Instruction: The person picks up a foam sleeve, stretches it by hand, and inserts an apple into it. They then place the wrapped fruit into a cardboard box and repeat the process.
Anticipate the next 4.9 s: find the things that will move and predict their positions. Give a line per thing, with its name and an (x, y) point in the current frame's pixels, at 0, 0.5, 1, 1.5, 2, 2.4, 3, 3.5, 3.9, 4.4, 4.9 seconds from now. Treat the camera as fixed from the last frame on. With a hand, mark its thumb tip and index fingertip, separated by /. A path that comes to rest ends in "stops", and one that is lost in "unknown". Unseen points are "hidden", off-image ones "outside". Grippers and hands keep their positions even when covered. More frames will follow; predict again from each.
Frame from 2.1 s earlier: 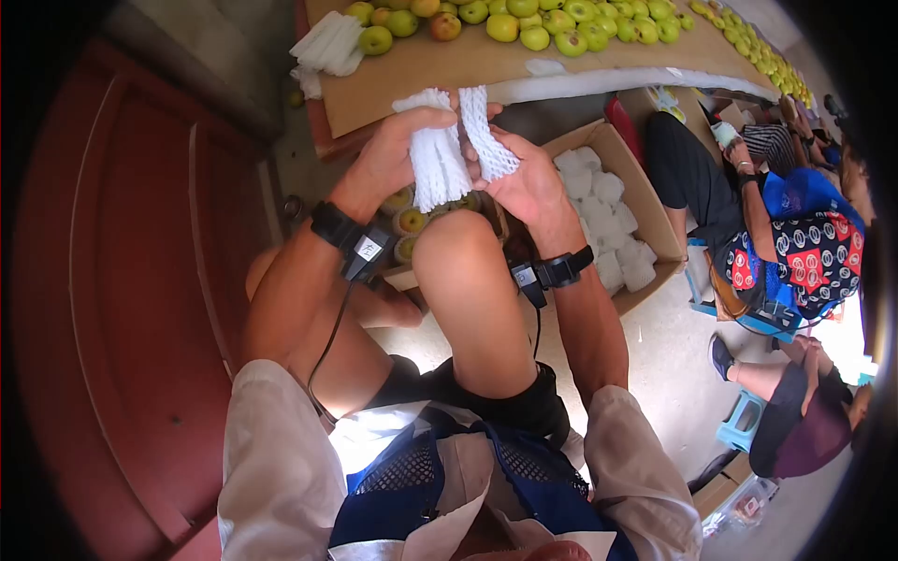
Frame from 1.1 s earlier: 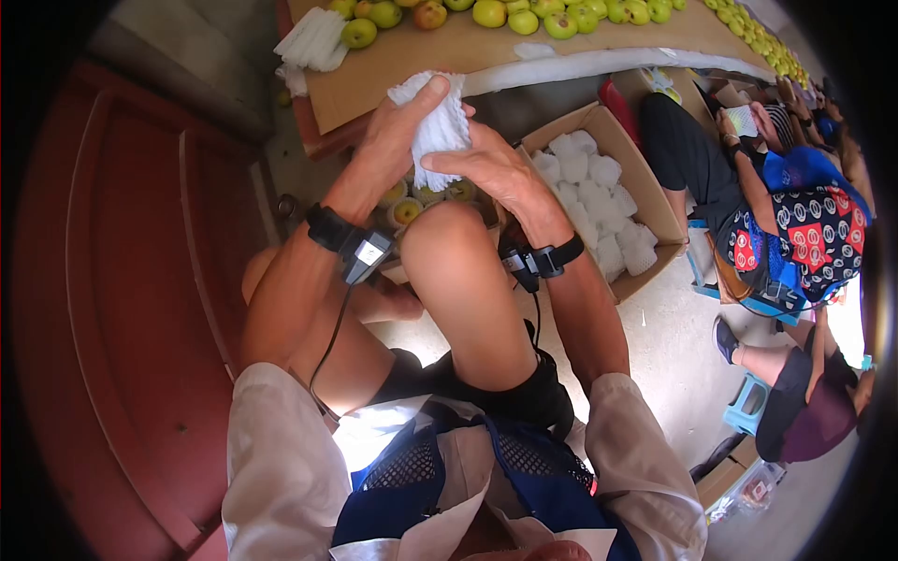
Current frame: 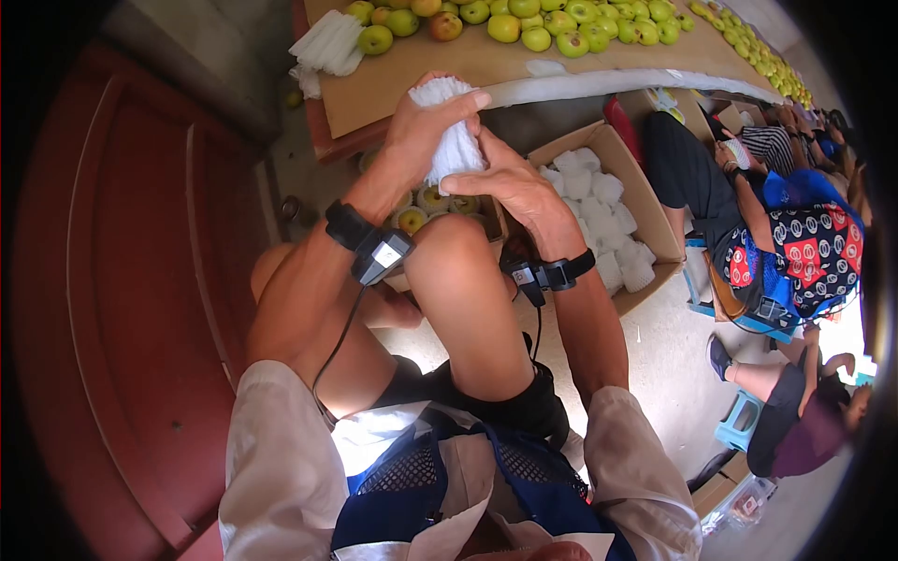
bundle of white foam sleeves: (452, 136) (467, 146) (504, 167) (577, 423) (666, 445) (676, 251) (460, 236) (489, 218) (490, 212) (476, 226) (487, 201)
left hand: (487, 100)/(467, 91) (504, 127)/(488, 102) (517, 170)/(523, 106) (510, 205)/(532, 172) (493, 182)/(508, 162) (483, 165)/(496, 161) (480, 222)/(507, 233) (510, 248)/(525, 218) (516, 236)/(510, 235) (493, 255)/(508, 266) (473, 228)/(469, 215)
right hand: (446, 180)/(448, 126) (440, 185)/(435, 158) (492, 204)/(480, 178) (590, 449)/(583, 440) (665, 461)/(684, 443) (696, 314)/(690, 250) (492, 202)/(488, 185) (503, 185)/(499, 171) (511, 181)/(495, 165) (490, 192)/(468, 172) (505, 197)/(501, 188)

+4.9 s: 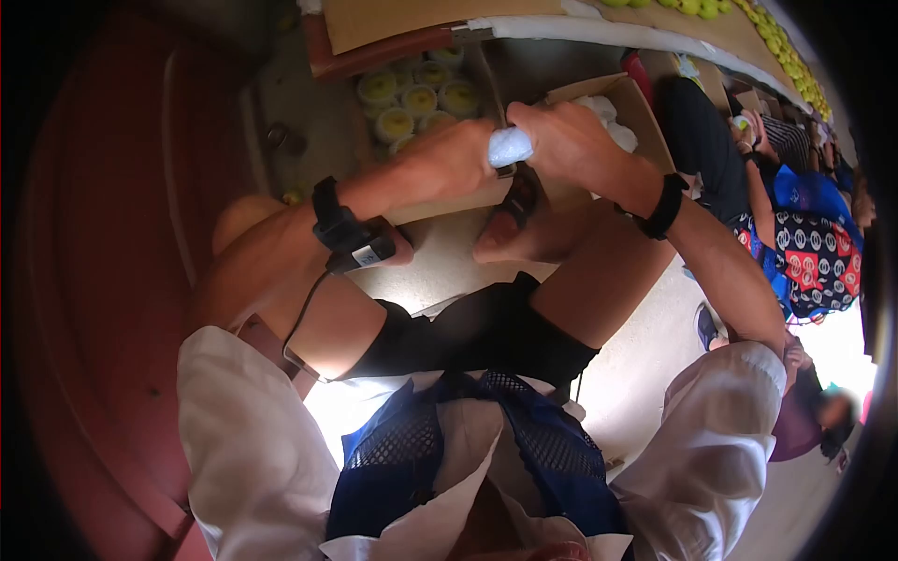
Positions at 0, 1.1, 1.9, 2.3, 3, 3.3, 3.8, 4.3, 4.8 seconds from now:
bundle of white foam sleeves: (509, 146) (545, 327) (530, 344) (610, 405) (541, 293) (513, 185) (397, 8) outside outside
left hand: (493, 174)/(488, 160) (573, 327)/(580, 271) (567, 370)/(556, 276) (639, 355)/(636, 329) (538, 249)/(544, 235) (506, 236)/(507, 186) (451, 5)/outside outside outside
right hand: (529, 144)/(526, 133) (524, 414)/(535, 405) (541, 452)/(530, 452) (627, 495)/(639, 514) (525, 357)/(507, 355) (549, 173)/(545, 152) outside outside outside

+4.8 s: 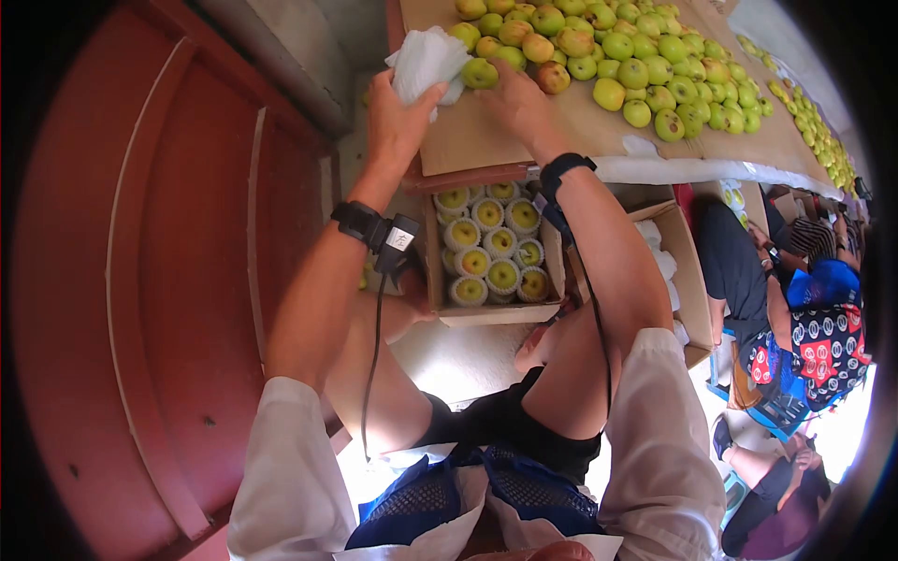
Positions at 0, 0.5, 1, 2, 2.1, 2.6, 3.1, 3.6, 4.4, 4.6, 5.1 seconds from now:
bundle of white foam sleeves: (425, 67) (437, 67) (472, 84) stops
green apple: (480, 73) (487, 72) (529, 93) (488, 106) (485, 105) (467, 121) stops
left hand: (445, 88)/(395, 71) (452, 86)/(407, 57) (483, 107)/(459, 60) (455, 104)/(451, 65) (450, 106)/(446, 65) (432, 112)/(443, 75) (422, 113)/(441, 73) (420, 109)/(438, 70) (471, 85)/(491, 40) (466, 83)/(477, 42) (498, 80)/(503, 41)
right hand: (481, 91)/(492, 57) (477, 84)/(495, 53) (512, 100)/(533, 77) (483, 121)/(501, 90) (480, 120)/(499, 92) (462, 132)/(478, 111) (464, 137)/(478, 104) (517, 143)/(521, 116) (661, 214)/(651, 206) (635, 241)/(629, 240) (642, 274)/(636, 260)

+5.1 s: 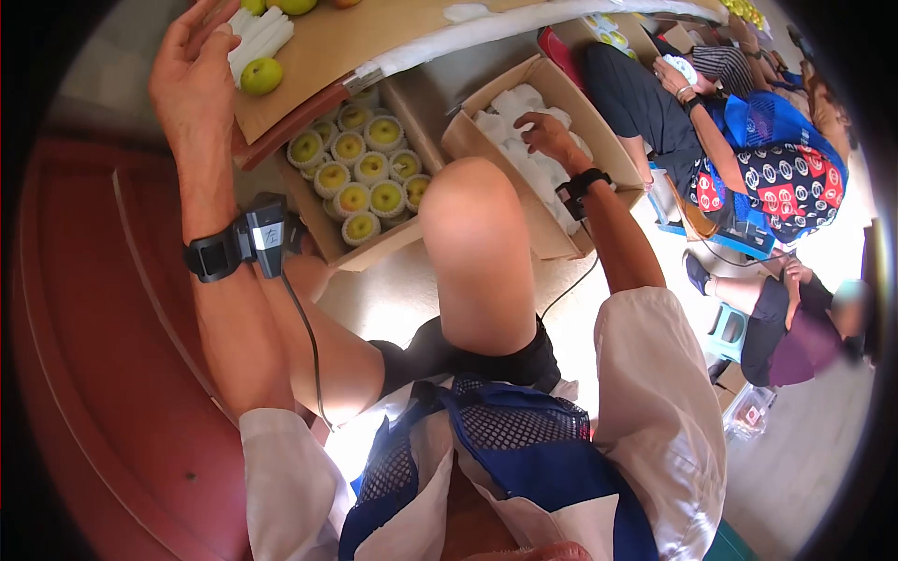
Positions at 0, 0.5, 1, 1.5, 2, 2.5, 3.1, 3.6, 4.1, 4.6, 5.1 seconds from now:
white foam net sleeve: hidden (506, 133) (466, 45) (386, 35) (225, 25) (190, 35) (177, 45) (195, 33) (217, 21) (247, 4) outside
red-yellow apple: outside outside outside outside outside outside (336, 11) (354, 32) stops
left hand: (226, 30)/outside (246, 25)/outside (356, 25)/(371, 12) (334, 19)/(375, 24) (181, 38)/(207, 21) (149, 54)/(170, 32) (138, 61)/(156, 38) (153, 47)/(173, 27) (173, 34)/(193, 17) (216, 5)/(232, 5) outside
right hand: (527, 136)/(516, 125) (514, 132)/(507, 122) (505, 49)/(493, 42) (428, 25)/(405, 32) (358, 3)/(357, 11) outside (342, 25)/outside (367, 50)/(343, 15) (368, 23)/outside outside outside

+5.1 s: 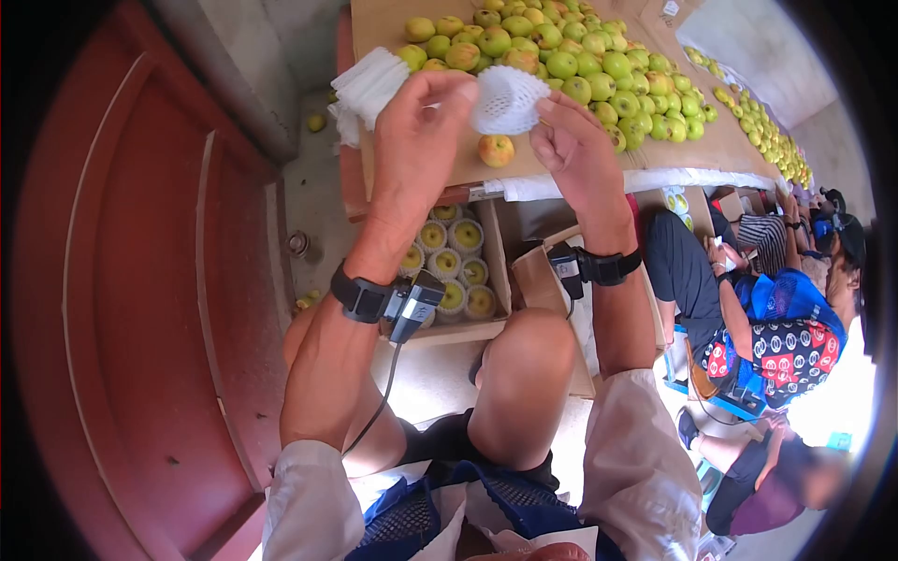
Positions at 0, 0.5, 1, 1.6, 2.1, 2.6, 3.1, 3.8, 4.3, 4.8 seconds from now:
white foam net sleeve: (507, 101) (513, 145) (520, 149) (519, 120) (511, 143) (502, 146) (497, 152) (516, 147) stops
red-yellow apple: (495, 150) (495, 150) (495, 150) (495, 150) (495, 150) (495, 150) (498, 144) (516, 137) stops
left hand: (476, 96)/(471, 87) (477, 100)/(492, 110) (504, 122)/(511, 129) (497, 95)/(507, 103) (483, 124)/(498, 124) (474, 128)/(476, 135) (471, 132)/(467, 139) (478, 120)/(482, 127) (477, 117)/(485, 120) (476, 120)/(494, 120)
right hand: (549, 103)/(533, 102) (544, 124)/(521, 119) (542, 134)/(519, 126) (564, 89)/(531, 79) (543, 128)/(533, 128) (524, 127)/(521, 130) (516, 130)/(513, 135) (551, 123)/(547, 122) (562, 114)/(559, 111) (563, 116)/(560, 106)

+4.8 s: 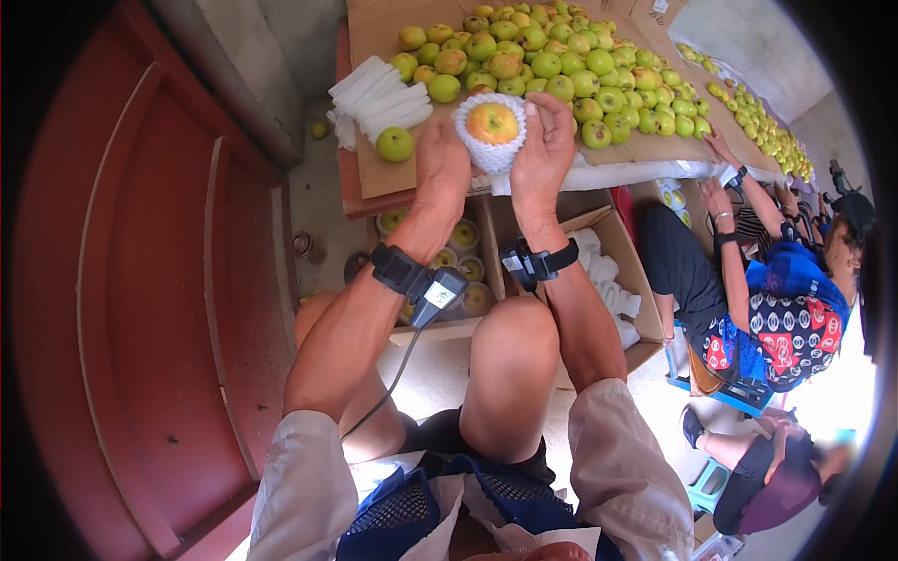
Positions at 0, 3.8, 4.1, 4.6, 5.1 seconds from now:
white foam net sleeve: (492, 135) (386, 243) (387, 244) stops
red-yellow apple: (492, 125) (385, 242) stops
left hand: (453, 118)/(470, 117) (302, 125)/(318, 142) (302, 113)/(318, 128) (328, 108)/(328, 109) (332, 106)/(339, 110)
right hand: (531, 108)/(529, 99) (385, 256)/(398, 239) (387, 251)/(401, 227) (417, 254)/(429, 246) (537, 209)/(541, 216)

